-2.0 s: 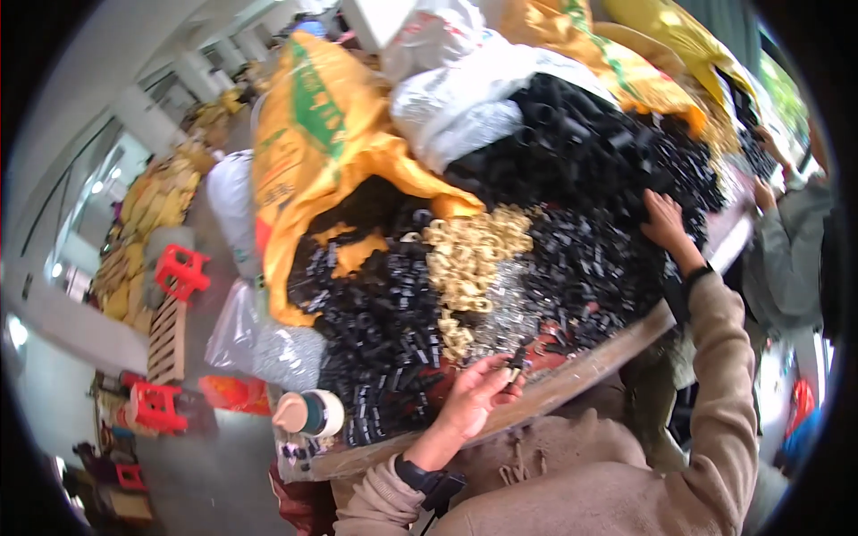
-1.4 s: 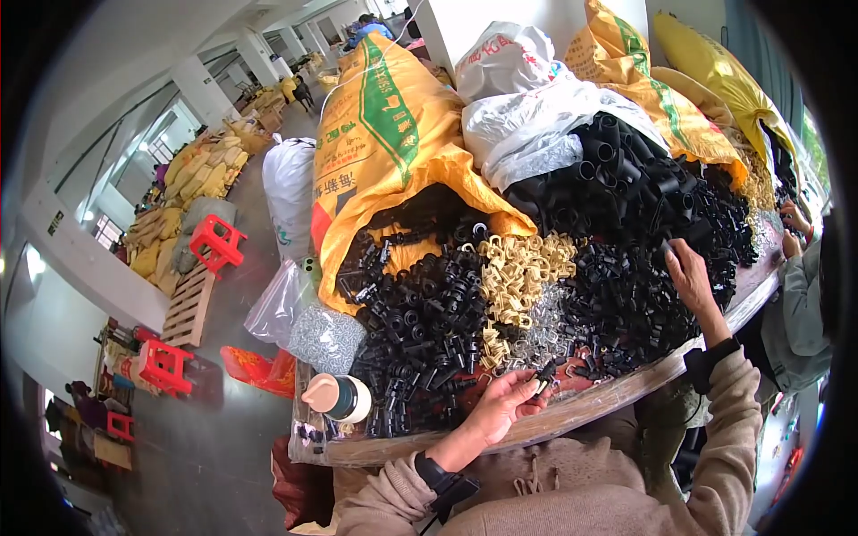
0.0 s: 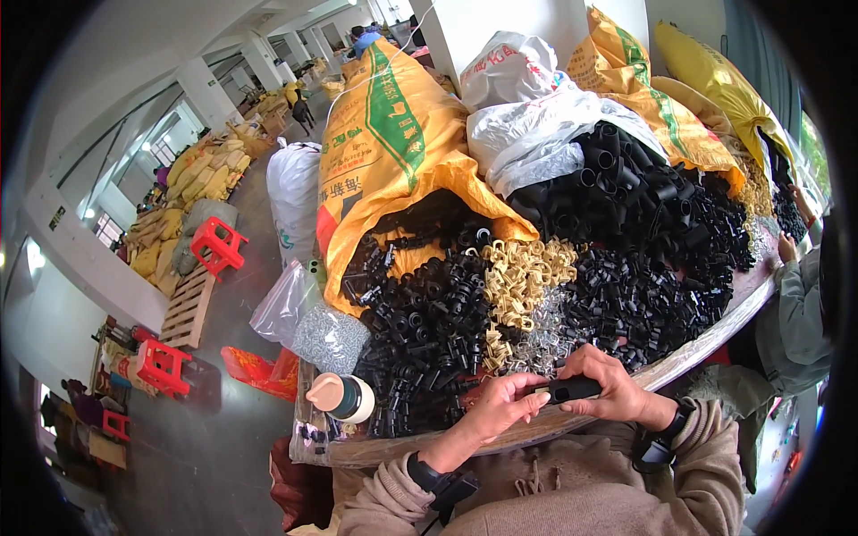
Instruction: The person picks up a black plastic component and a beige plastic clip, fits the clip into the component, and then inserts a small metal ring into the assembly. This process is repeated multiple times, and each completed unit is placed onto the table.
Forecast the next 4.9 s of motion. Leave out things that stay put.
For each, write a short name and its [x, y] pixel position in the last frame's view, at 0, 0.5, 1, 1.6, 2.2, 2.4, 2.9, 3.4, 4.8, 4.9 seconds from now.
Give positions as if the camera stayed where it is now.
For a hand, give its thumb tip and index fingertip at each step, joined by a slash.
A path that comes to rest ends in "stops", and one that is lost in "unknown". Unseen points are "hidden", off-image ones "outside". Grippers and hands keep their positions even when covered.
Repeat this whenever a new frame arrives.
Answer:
black plastic insert with beige clip: [539, 390] [538, 380] [531, 379] [543, 380] [548, 378] [553, 382] [557, 381] [554, 380] hidden hidden
left hand: [545, 396]/[551, 385] [543, 380]/[546, 367] [532, 374]/[526, 351] [554, 398]/[541, 352] [559, 400]/[546, 354] [564, 402]/[549, 354] [569, 401]/[554, 356] [562, 399]/[548, 360] stops
right hand: [564, 412]/[566, 380] [556, 399]/[559, 361] [567, 417]/[542, 353] [583, 419]/[534, 362] [603, 393]/[542, 359] [611, 382]/[546, 361] [616, 368]/[548, 365] [613, 367]/[547, 364] [600, 374]/[556, 367] [597, 375]/[554, 366]

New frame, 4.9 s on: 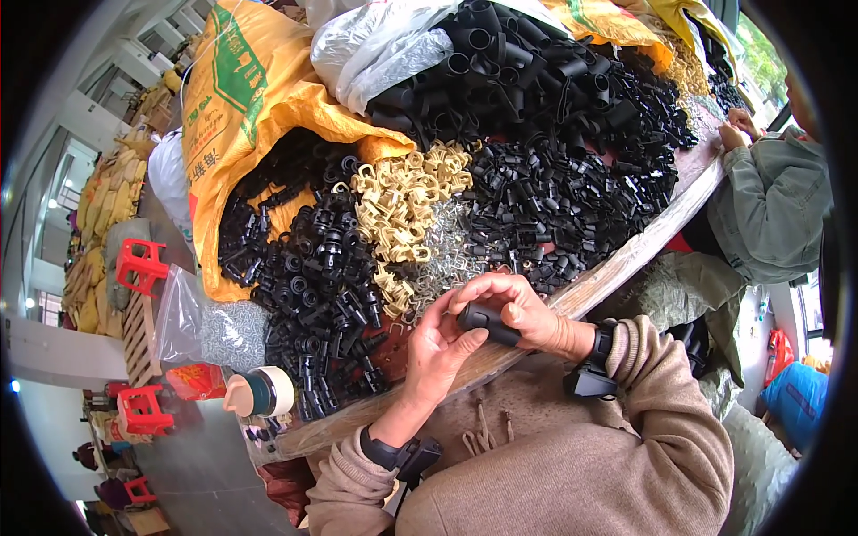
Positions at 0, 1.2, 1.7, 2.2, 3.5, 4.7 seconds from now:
black plastic tube housing: [489, 323] [434, 332] [431, 334] hidden [461, 319] [418, 299]
left hand: [485, 332]/[459, 290] [448, 344]/[443, 313] [461, 350]/[456, 317] [367, 287]/[384, 245] [492, 338]/[466, 293] [442, 310]/[427, 276]
right hand: [514, 311]/[461, 304] [481, 356]/[456, 313] [502, 371]/[458, 359] [534, 331]/[495, 353] [467, 311]/[467, 301] [469, 200]/[473, 220]

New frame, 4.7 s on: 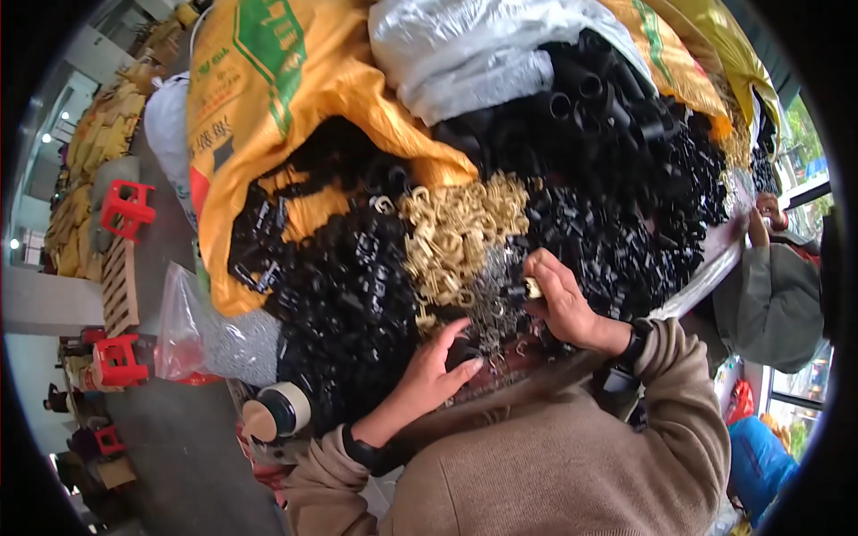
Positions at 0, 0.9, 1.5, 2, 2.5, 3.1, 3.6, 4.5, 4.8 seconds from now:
black plastic insert with beige clip: [524, 289] [429, 349] [438, 366] [454, 372] [460, 371] [486, 371] [490, 375] [469, 367] [469, 363]
black plastic tube housing: [463, 355] [475, 371] stops
left hand: [479, 363]/[467, 323] [436, 361]/[438, 338] [443, 380]/[445, 358] [456, 384]/[451, 363] [460, 384]/[456, 361] [484, 383]/[485, 359] [490, 384]/[494, 361] [470, 376]/[476, 354] [469, 375]/[470, 355]
right hand: [533, 269]/[529, 286] [527, 357]/[525, 342] [537, 356]/[539, 348] [519, 354]/[518, 343] [519, 353]/[518, 339] [514, 380]/[503, 368] [507, 382]/[501, 369] [573, 238]/[581, 224] [577, 163]/[595, 148]

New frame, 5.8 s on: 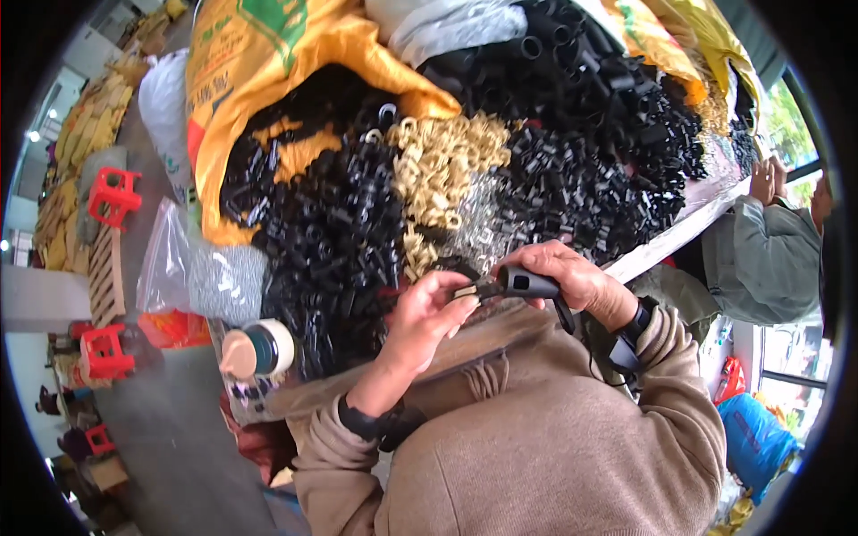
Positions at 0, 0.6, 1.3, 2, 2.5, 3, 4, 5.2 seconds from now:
black plastic insert with beige clip: [476, 291] [471, 300] [472, 294] [478, 292] [486, 287] [497, 287] [501, 290] hidden
black plastic tube housing: [457, 268] [457, 268] hidden hidden hidden hidden hidden [463, 291]
black plastic tube housing: [528, 283] [503, 299] [501, 304] [509, 304] [512, 302] [520, 303] [524, 301] hidden
left hand: [470, 298]/[468, 280] [486, 310]/[477, 295] [486, 307]/[464, 259] [493, 314]/[470, 261] [497, 311]/[471, 258] [504, 312]/[483, 258] [510, 312]/[488, 260] [461, 310]/[454, 272]
right hand: [529, 252]/[501, 265] [499, 261]/[480, 279] [527, 327]/[465, 275] [546, 302]/[469, 269] [558, 319]/[486, 255] [548, 333]/[497, 261] [552, 326]/[503, 271] [664, 303]/[672, 294]

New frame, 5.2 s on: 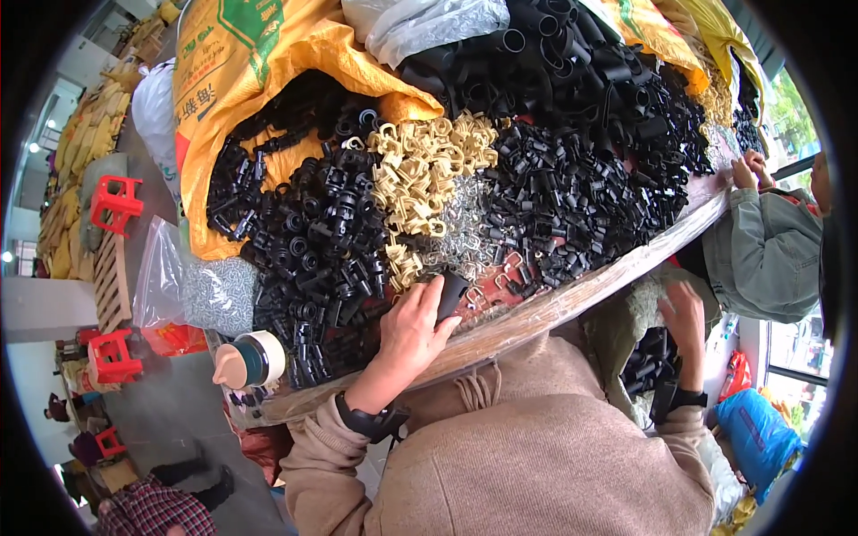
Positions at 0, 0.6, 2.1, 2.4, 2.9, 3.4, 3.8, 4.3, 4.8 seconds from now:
black plastic tube housing: [449, 293] [445, 309] stops
black plastic insert: hidden hidden hidden hidden [349, 231] [448, 283] [461, 291] stops
left hand: [447, 313]/[438, 275] [439, 310]/[418, 274] [381, 265]/[371, 250] [377, 263]/[370, 256] [367, 253]/[351, 251] [471, 302]/[464, 278] [455, 284]/[469, 270] [468, 299]/[479, 283] [454, 293]/[468, 288]
right hand: [663, 302]/[672, 293] [511, 271]/[500, 271] [511, 270]/[516, 278] [511, 267]/[515, 275] [510, 265]/[514, 272] [471, 294]/[476, 290] [475, 297]/[478, 292] [477, 308]/[479, 301] [495, 291]/[499, 281]

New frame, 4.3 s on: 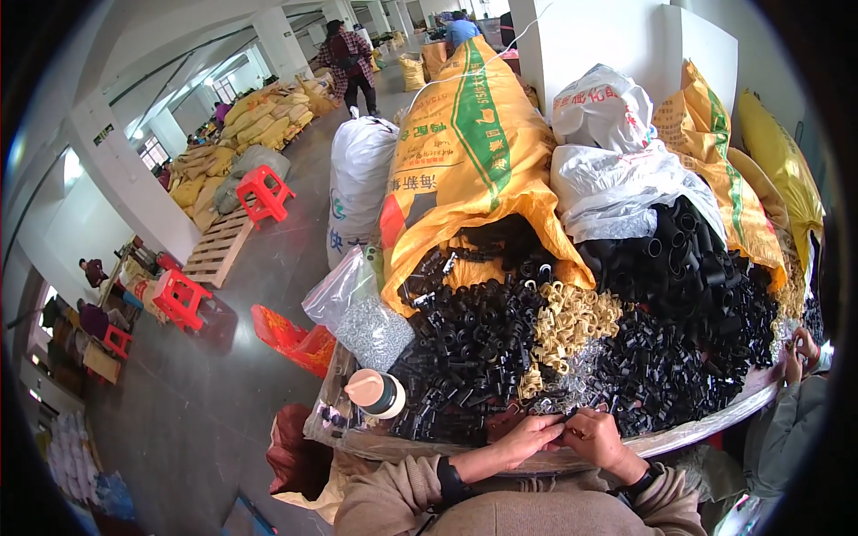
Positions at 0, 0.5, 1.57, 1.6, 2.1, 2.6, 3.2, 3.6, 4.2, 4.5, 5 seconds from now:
black plastic insert: [562, 423] [561, 423] [541, 397] [542, 399] [539, 416] [533, 420] [529, 424] [513, 421] [513, 418] [515, 418] [509, 425]
left hand: [562, 426]/[572, 419] [556, 418]/[565, 419] [535, 399]/[538, 402] [533, 399]/[536, 402] [527, 416]/[536, 415] [524, 424]/[536, 420] [518, 427]/[531, 420] [502, 422]/[514, 413] [501, 422]/[513, 411] [503, 423]/[515, 414] [496, 423]/[508, 414]
right hand: [566, 434]/[570, 429] [585, 426]/[590, 419] [623, 412]/[627, 408] [624, 411]/[628, 407] [590, 434]/[595, 419] [589, 418]/[595, 410] [594, 418]/[597, 408] [589, 416]/[592, 408] [589, 431]/[585, 419] [598, 428]/[594, 421] [605, 427]/[604, 420]

